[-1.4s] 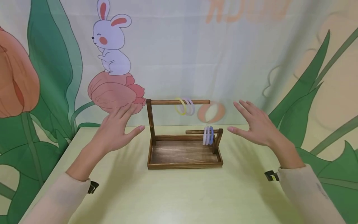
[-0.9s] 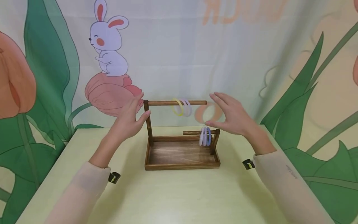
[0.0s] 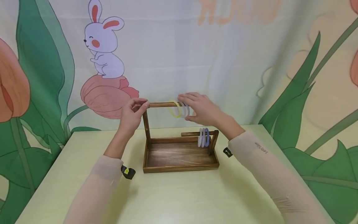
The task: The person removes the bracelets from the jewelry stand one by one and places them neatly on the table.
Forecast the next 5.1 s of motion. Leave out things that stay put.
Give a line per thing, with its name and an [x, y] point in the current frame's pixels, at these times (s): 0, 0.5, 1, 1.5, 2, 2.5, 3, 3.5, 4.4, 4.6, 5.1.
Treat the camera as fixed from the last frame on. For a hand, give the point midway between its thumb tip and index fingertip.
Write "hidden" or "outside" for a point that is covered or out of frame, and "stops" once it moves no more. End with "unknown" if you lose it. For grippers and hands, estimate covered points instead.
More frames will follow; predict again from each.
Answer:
pale lavender bangle: [186, 110] [186, 110] [184, 109] [184, 109] [184, 109] [184, 110] [184, 109] [184, 109] [204, 107] [207, 108] [210, 115]
right hand: [182, 109] [183, 109] [182, 108] [182, 108] [182, 109] [182, 109] [182, 108] [182, 109] [199, 105] [203, 107] [208, 114]

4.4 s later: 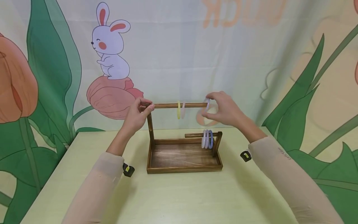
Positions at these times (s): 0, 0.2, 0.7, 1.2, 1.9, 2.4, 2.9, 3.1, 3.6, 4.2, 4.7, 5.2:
pale lavender bangle: [208, 108] [211, 109] [213, 116] [205, 127] [178, 156] [165, 175] [160, 180] [159, 184] [163, 190] stops
right hand: [202, 107] [207, 108] [212, 115] [204, 126] [180, 152] [168, 169] [163, 174] [162, 177] [164, 183] stops

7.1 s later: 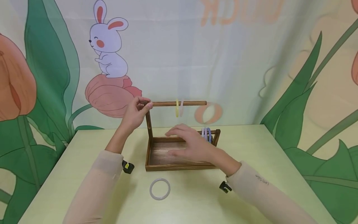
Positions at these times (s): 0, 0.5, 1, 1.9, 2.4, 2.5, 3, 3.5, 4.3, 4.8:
pale pink bangle: [181, 108] [181, 108] [181, 107] [182, 108] [182, 109] [182, 109] [181, 109] [181, 109] [188, 107] [196, 106]
right hand: [168, 142] [179, 111] [180, 106] [180, 108] [180, 108] [180, 108] [180, 108] [180, 108] [185, 107] [192, 106]

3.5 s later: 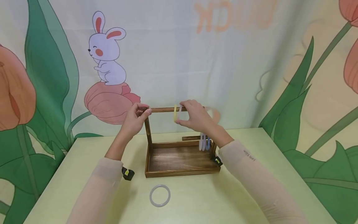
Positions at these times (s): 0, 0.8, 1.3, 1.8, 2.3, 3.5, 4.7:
pale pink bangle: [180, 113] [186, 112] [194, 110] [203, 111] [209, 112] [199, 130] [184, 153]
right hand: [178, 113] [183, 112] [190, 110] [198, 110] [206, 112] [198, 129] [184, 150]

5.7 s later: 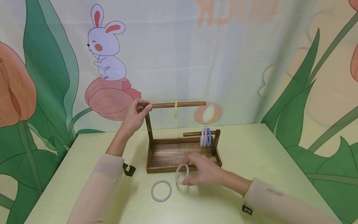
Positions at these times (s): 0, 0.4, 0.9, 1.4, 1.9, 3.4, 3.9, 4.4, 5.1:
pale pink bangle: [182, 174] [181, 180] [182, 184] [181, 187] stops
right hand: [182, 169] [181, 174] [182, 178] [182, 179] [183, 180] [183, 181] [184, 180] [183, 179] [177, 140]

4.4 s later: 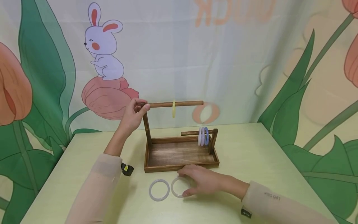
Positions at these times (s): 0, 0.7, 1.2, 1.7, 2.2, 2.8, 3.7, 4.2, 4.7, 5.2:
right hand: [180, 178] [175, 139] [174, 109] [173, 107] stops

